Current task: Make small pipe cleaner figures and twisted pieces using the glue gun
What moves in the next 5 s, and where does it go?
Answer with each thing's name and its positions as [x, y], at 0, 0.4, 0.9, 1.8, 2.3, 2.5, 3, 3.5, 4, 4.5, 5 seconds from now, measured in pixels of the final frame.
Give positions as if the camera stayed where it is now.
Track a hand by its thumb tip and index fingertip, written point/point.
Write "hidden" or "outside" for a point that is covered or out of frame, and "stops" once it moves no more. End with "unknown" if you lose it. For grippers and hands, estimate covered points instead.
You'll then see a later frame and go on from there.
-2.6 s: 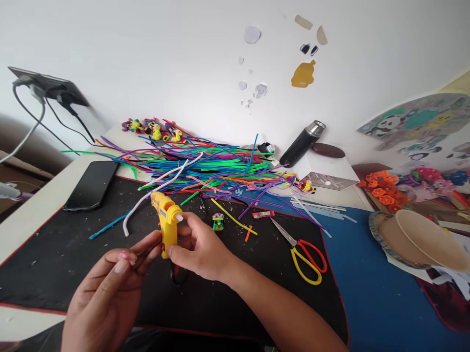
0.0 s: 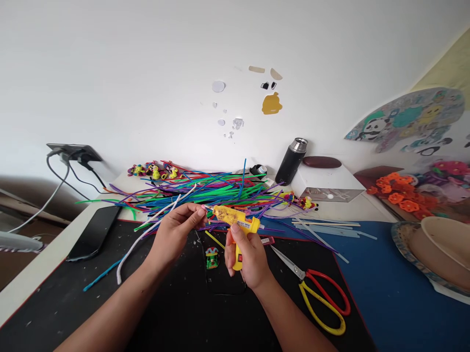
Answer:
yellow hot glue gun: [238, 224] [238, 224] [237, 223] [237, 223] [236, 223] [236, 223] [236, 223] [235, 224] [235, 224] [234, 224] [193, 265]
tiny pink pipe cleaner piece: [204, 209] [204, 209] [204, 209] [204, 209] [202, 208] [201, 208] [199, 207] [198, 206] [198, 206] [198, 206] [146, 204]
left hand: [205, 210]/[204, 217] [204, 211]/[204, 216] [205, 210]/[204, 215] [205, 211]/[204, 216] [203, 210]/[202, 215] [202, 209]/[202, 214] [201, 209]/[200, 213] [200, 208]/[198, 210] [199, 208]/[198, 210] [199, 208]/[196, 209] [150, 205]/[146, 208]
right hand: [233, 222]/[227, 245] [233, 222]/[226, 246] [232, 223]/[226, 247] [232, 223]/[227, 247] [231, 223]/[226, 250] [230, 223]/[225, 250] [229, 224]/[226, 252] [229, 224]/[226, 251] [229, 225]/[225, 250] [228, 225]/[225, 251] [181, 280]/[196, 281]

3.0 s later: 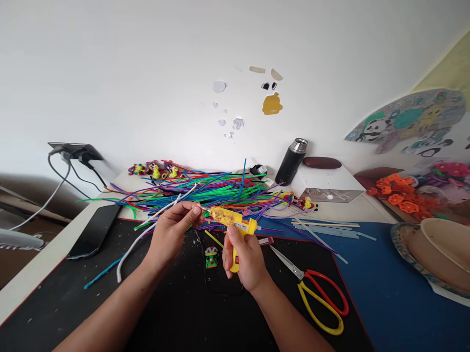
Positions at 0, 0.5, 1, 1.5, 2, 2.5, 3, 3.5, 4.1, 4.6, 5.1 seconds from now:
yellow hot glue gun: [235, 223] [234, 224] [234, 223] [234, 223] [193, 264] [160, 291] [162, 302] stops
small green pipe cleaner figure: [211, 257] [211, 257] [211, 257] [211, 257] [211, 257] [211, 257] [211, 257] [211, 257] [212, 257] [215, 250] [219, 250]
tiny pink pipe cleaner piece: [199, 206] [198, 205] [198, 206] [197, 206] [146, 203] [143, 228] [149, 235] [161, 241] [170, 244] [195, 251] [207, 247]
left hand: [201, 208]/[199, 213] [200, 208]/[198, 209] [199, 208]/[197, 210] [199, 208]/[196, 209] [149, 205]/[146, 208] [142, 230]/[142, 231] [148, 238]/[150, 241] [161, 244]/[161, 247] [170, 247]/[170, 250] [198, 256]/[191, 265] [211, 250]/[203, 260]
right hand: [229, 224]/[225, 252] [229, 224]/[225, 251] [228, 225]/[224, 250] [227, 225]/[224, 251] [181, 279]/[195, 280] [142, 325]/[171, 288] [214, 272]/[214, 242] [214, 271]/[210, 241] [215, 268]/[212, 246] [217, 260]/[218, 241] [222, 260]/[222, 241]

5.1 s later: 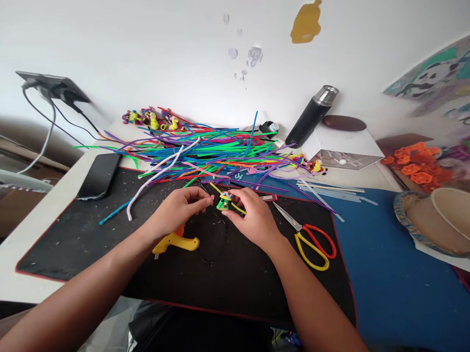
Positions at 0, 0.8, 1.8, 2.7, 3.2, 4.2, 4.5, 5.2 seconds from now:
left hand: [217, 200]/[207, 209] [222, 201]/[214, 208] [223, 201]/[218, 207] [222, 196]/[216, 204] [222, 197]/[215, 205] [221, 198]/[214, 207] [217, 202]/[212, 210] [221, 207]/[213, 213]

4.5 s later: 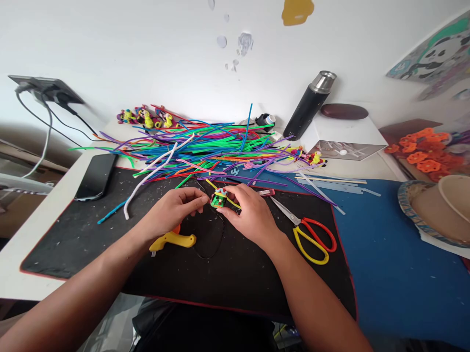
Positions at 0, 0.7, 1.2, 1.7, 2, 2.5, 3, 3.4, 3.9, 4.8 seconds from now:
small green pipe cleaner figure: [219, 198] [219, 199] [217, 193] [215, 171] [216, 168] [213, 161] [214, 157] [221, 166] stops
left hand: [211, 198]/[207, 207] [215, 203]/[208, 210] [214, 190]/[217, 177] [213, 184]/[221, 157] [214, 177]/[220, 160] [214, 168]/[213, 154] [217, 166]/[214, 150] [222, 175]/[220, 157] [223, 176]/[222, 159] [221, 178]/[225, 161]
right hand: [220, 208]/[222, 192] [219, 209]/[221, 192] [219, 202]/[220, 186] [218, 180]/[216, 163] [219, 178]/[219, 158] [224, 177]/[229, 159] [232, 166]/[229, 169] [234, 166]/[233, 173] [234, 166]/[233, 173] [219, 181]/[224, 161]

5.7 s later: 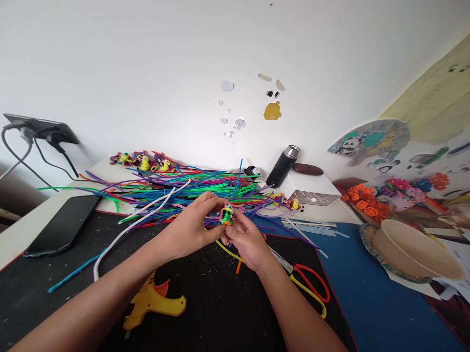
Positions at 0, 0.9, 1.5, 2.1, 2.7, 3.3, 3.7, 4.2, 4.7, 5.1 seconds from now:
small green pipe cleaner figure: [226, 216] [217, 209] [221, 215] [221, 218] [221, 218] [223, 219] [223, 221] [224, 215] stops
left hand: [220, 224]/[231, 209] [216, 214]/[223, 200] [220, 220]/[227, 206] [219, 222]/[228, 209] [220, 222]/[227, 208] [221, 223]/[231, 209] [221, 224]/[230, 211] [222, 222]/[228, 205] [224, 222]/[228, 204] [221, 226]/[230, 202]
right hand: [225, 227]/[223, 213] [232, 214]/[231, 219] [228, 218]/[229, 216] [228, 220]/[228, 218] [228, 220]/[227, 219] [233, 216]/[232, 217] [230, 218]/[230, 219] [241, 210]/[236, 211] [221, 225]/[226, 205] [220, 226]/[224, 206]

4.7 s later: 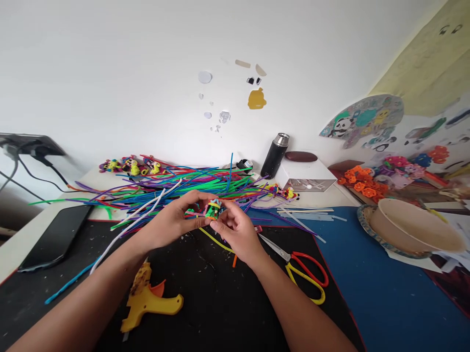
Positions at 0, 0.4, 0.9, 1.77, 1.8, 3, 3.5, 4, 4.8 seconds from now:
small green pipe cleaner figure: [214, 209] [213, 212] [213, 213] [210, 215] [210, 215] [213, 215] [202, 202] [202, 199] [205, 202]
left hand: [211, 218]/[217, 200] [209, 222]/[218, 197] [209, 211]/[200, 219] [207, 214]/[199, 222] [207, 214]/[199, 222] [209, 222]/[215, 209] [202, 208]/[204, 194] [201, 207]/[202, 192] [204, 209]/[205, 196]
right hand: [209, 221]/[215, 201] [210, 223]/[213, 203] [211, 223]/[213, 203] [211, 227]/[211, 206] [211, 227]/[211, 206] [213, 226]/[213, 203] [220, 216]/[220, 203] stops

